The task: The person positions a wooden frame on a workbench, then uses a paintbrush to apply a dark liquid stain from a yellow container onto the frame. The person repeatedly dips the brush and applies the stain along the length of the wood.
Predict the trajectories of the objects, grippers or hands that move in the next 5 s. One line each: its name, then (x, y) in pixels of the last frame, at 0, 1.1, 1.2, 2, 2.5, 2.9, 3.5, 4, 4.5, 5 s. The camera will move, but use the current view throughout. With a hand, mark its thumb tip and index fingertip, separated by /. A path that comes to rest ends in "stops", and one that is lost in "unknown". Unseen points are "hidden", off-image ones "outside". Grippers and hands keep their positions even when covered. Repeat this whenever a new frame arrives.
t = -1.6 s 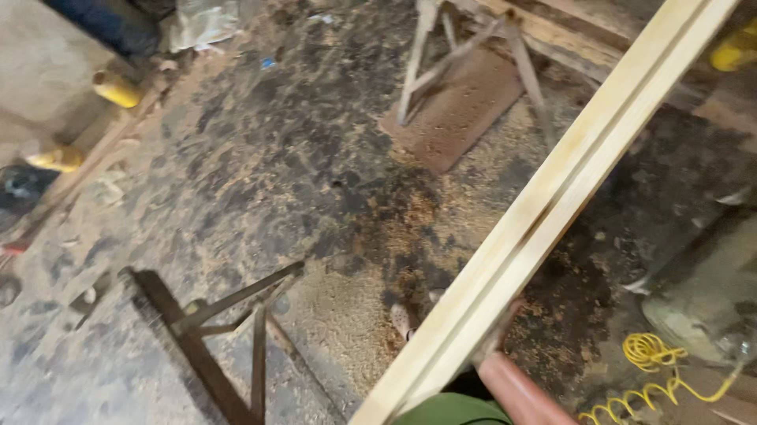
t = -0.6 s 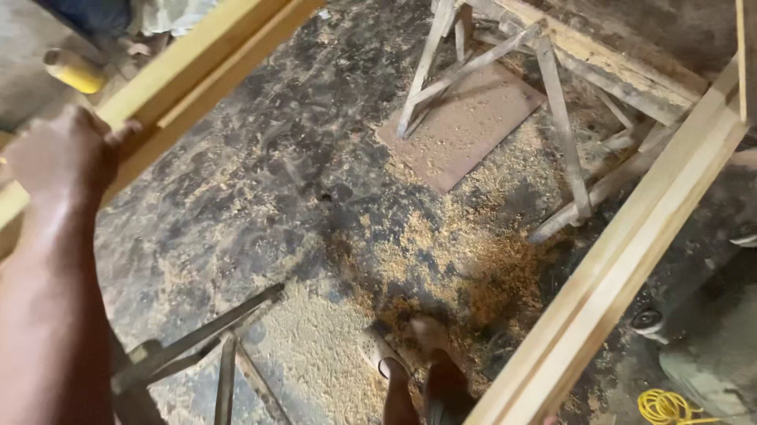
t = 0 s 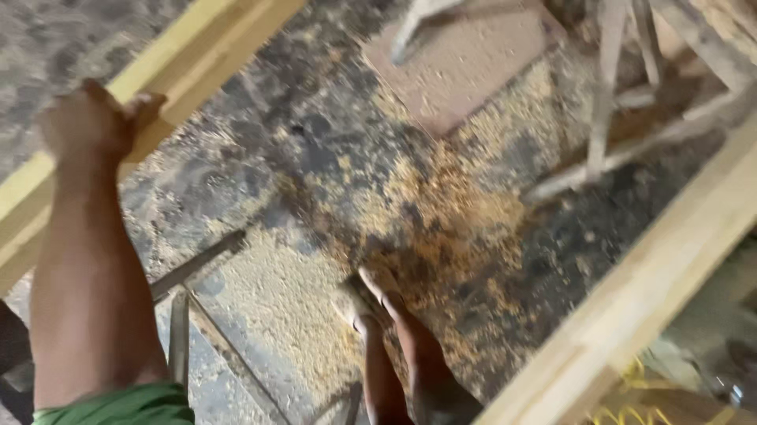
wooden door frame with diagonal brace: (627, 289) (468, 422) (481, 416) (473, 399) (519, 344) (597, 251) (711, 186) outside outside outside
left hand: (150, 104)/(93, 115) outside outside outside (465, 379)/(447, 381) (561, 290)/(514, 283) outside/(740, 67) outside outside outside
right hand: (507, 398)/(475, 372) (559, 346)/(514, 339) (554, 343)/(514, 340) (532, 363)/(494, 361) (598, 367)/(579, 363) outside/(722, 369) outside outside outside outside

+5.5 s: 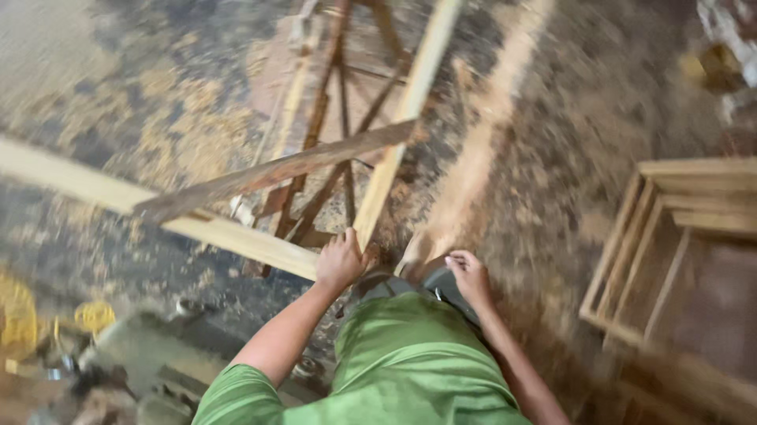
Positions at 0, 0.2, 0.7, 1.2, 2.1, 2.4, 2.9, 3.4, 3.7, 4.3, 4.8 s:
wooden door frame with diagonal brace: (83, 183) (31, 166) (143, 191) (113, 196) (62, 193) (61, 192) (47, 184) (64, 187) (39, 178) (46, 176) (67, 180)
left hand: (370, 252)/(350, 238) (370, 247)/(352, 235) (413, 267)/(401, 263) (369, 292)/(367, 295) (301, 255)/(279, 266) (288, 248)/(275, 264) (259, 239)/(249, 248) (262, 233)/(254, 245) (262, 232)/(252, 247) (257, 236)/(252, 250) (263, 242)/(252, 249)
right hand: (450, 259)/(451, 256) (425, 211)/(426, 203) (394, 139)/(390, 128) (367, 156)/(358, 129) (365, 152)/(370, 131) (364, 156)/(367, 130) (231, 183)/(237, 171) (228, 186)/(236, 184) (227, 190)/(234, 188) (346, 151)/(355, 134) (375, 153)/(366, 120)

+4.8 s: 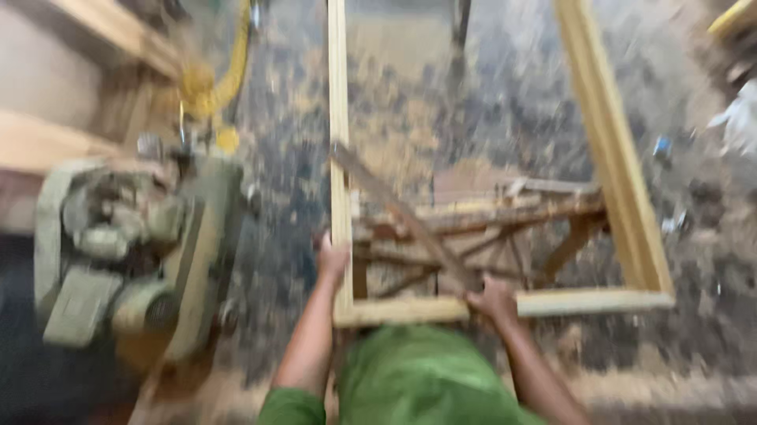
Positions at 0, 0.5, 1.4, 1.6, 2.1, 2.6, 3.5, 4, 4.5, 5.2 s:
wooden door frame with diagonal brace: (338, 100) (339, 90) (340, 91) (339, 91) (339, 84) (341, 84) (343, 91) (348, 103) (345, 161) (349, 96)
left hand: (343, 239)/(332, 233) (332, 288)/(344, 295) (362, 286)/(354, 276) (435, 325)/(430, 294) (432, 319)/(431, 306) (431, 321)/(430, 308) (432, 323)/(432, 301) (447, 293)/(435, 288) (482, 320)/(478, 296) (477, 317)/(469, 297)
right hand: (461, 297)/(483, 277) (462, 294)/(478, 281) (461, 296)/(477, 286) (462, 293)/(477, 283) (469, 293)/(480, 287) (467, 293)/(481, 283) (467, 307)/(494, 293) (481, 306)/(493, 296) (502, 327)/(508, 305) (496, 322)/(506, 305)

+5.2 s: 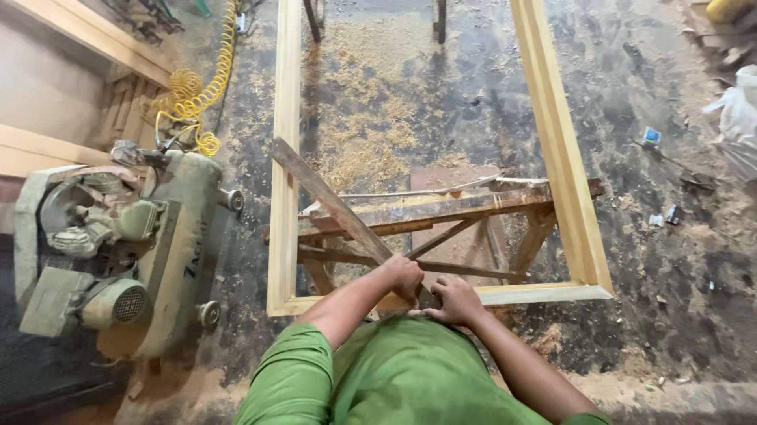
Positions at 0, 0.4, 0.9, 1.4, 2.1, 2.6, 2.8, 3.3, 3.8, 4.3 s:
wooden door frame with diagonal brace: (287, 94) (288, 87) (300, 70) stops
yellow stain container: hidden hidden outside outside outside outside outside outside outside (353, 365)
yellow-handled paintbrush: hidden hidden outside outside outside outside outside (271, 414) (353, 384) (467, 316)
left hand: (411, 308)/(408, 289) (417, 305)/(420, 275) (349, 326)/(332, 314) outside outside outside outside outside outside/(286, 417) (330, 389)/(336, 358)
right hand: (425, 313)/(438, 297) (423, 292)/(436, 285) (369, 295)/(371, 292) outside outside outside outside (309, 412)/(308, 406) (394, 407)/(393, 391) (507, 345)/(505, 333)

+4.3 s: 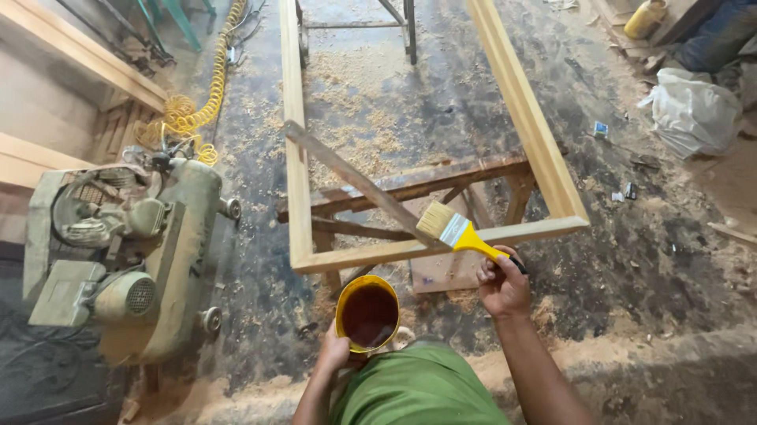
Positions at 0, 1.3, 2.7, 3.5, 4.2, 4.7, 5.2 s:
yellow stain container: (368, 314) (328, 283) (300, 249) (297, 249) (280, 253) (242, 263) (250, 272)
yellow-handled paintbrush: (465, 236) (391, 243) outside (340, 218) (293, 250) (249, 259) (265, 264)
left hand: (348, 340)/(350, 315) (300, 300)/(309, 270) (275, 263)/(281, 240) (276, 256)/(275, 239) (249, 271)/(254, 250) (213, 282)/(214, 254) (216, 290)/(212, 260)
right hand: (501, 260)/(498, 251) (432, 267)/(419, 252) (388, 55)/(385, 19) (366, 244)/(363, 228) (316, 263)/(316, 255) (261, 265)/(264, 258) (267, 268)/(271, 261)

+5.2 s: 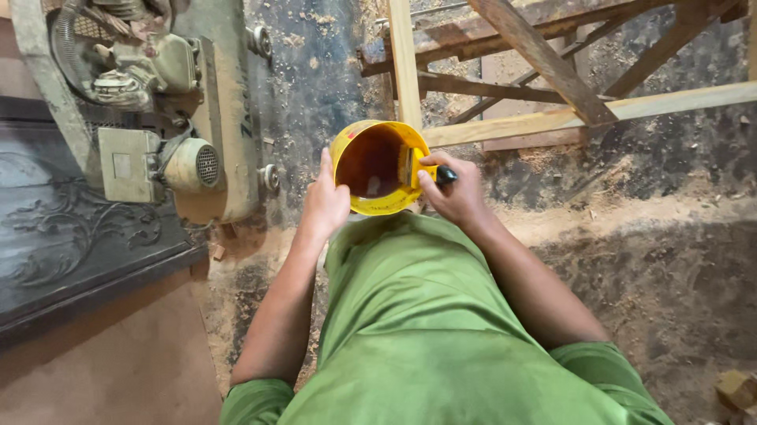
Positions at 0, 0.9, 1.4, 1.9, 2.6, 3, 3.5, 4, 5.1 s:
yellow stain container: (378, 168) (329, 103) (292, 37) (312, 35) outside outside outside outside outside
yellow-handled paintbrush: (422, 170) (359, 91) (311, 37) (336, 53) outside outside outside outside outside
left hand: (339, 189)/(320, 147) (286, 121)/(275, 83) (250, 39)/outside (265, 13)/outside outside outside outside outside outside
right hand: (420, 172)/(423, 162) (360, 92)/(364, 87) (308, 38)/(318, 35) (343, 50)/(351, 50) outside outside outside outside outside

